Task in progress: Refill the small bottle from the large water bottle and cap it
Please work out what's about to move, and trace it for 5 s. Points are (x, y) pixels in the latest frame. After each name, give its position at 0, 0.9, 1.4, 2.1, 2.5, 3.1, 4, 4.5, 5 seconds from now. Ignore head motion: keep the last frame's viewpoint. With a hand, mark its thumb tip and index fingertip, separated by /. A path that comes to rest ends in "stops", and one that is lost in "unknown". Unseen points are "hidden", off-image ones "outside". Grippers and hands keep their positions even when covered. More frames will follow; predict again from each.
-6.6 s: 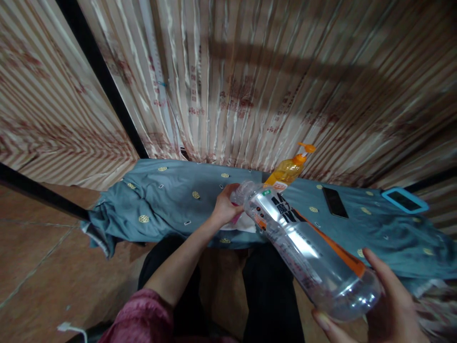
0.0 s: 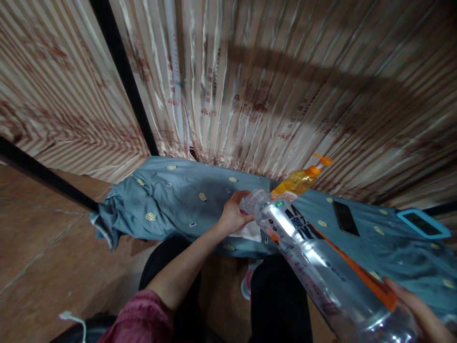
large clear bottle with orange and silver label: hidden hidden hidden (307, 254) (297, 243) (213, 237) (195, 195) (206, 205) (210, 206)
white bottle cap: hidden hidden hidden hidden hidden (298, 240) (293, 236) (270, 249) (228, 210)
left hand: (257, 216)/(251, 195) (258, 217)/(253, 197) (258, 217)/(253, 196) (257, 219)/(250, 193) (256, 220)/(243, 188) (221, 258)/(209, 230) (208, 206)/(191, 191) (209, 218)/(195, 195) (203, 220)/(198, 196)

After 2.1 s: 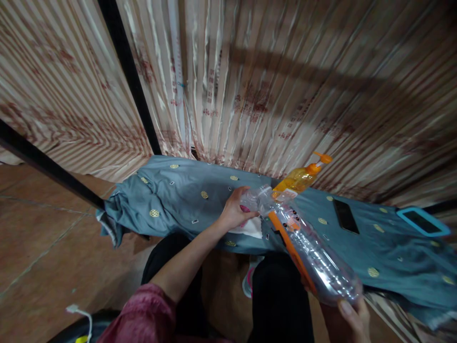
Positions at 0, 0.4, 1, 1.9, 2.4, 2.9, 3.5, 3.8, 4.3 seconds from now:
large clear bottle with orange and silver label: (307, 248) (297, 238) (216, 231) (197, 192) (208, 201) (212, 203) (212, 198) (213, 193) (214, 184)
white bottle cap: hidden hidden (298, 234) (293, 232) (270, 239) (231, 201) (224, 191) (226, 185) (221, 168)
left hand: (258, 215)/(251, 190) (257, 216)/(245, 185) (224, 249)/(212, 225) (210, 202)/(194, 188) (211, 214)/(198, 191) (206, 216)/(200, 193) (207, 212)/(202, 189) (211, 207)/(205, 186) (218, 199)/(205, 179)
right hand: (338, 290)/(335, 264) (334, 280)/(310, 259) (245, 258)/(225, 254) (286, 227)/(290, 222) (266, 241)/(267, 226) (231, 209)/(229, 185) (221, 193)/(233, 192) (225, 193)/(225, 179) (244, 169)/(246, 160)

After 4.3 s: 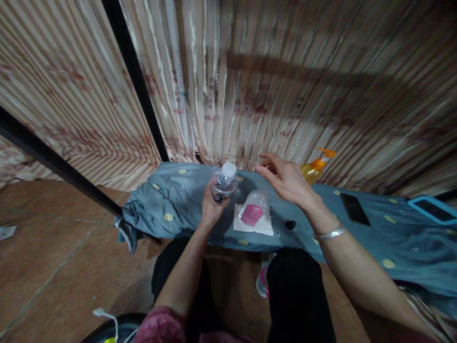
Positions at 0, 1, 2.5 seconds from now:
large clear bottle with orange and silver label: (223, 186) (211, 185) (214, 186)
white bottle cap: (228, 170) (211, 164) (214, 164)
small black cap: (290, 225) (293, 223) (267, 189)
left hand: (228, 199)/(214, 181) (221, 197)/(202, 181) (265, 215)/(256, 192)
right hand: (252, 169)/(253, 160) (285, 221)/(288, 215) (262, 196)/(261, 185)

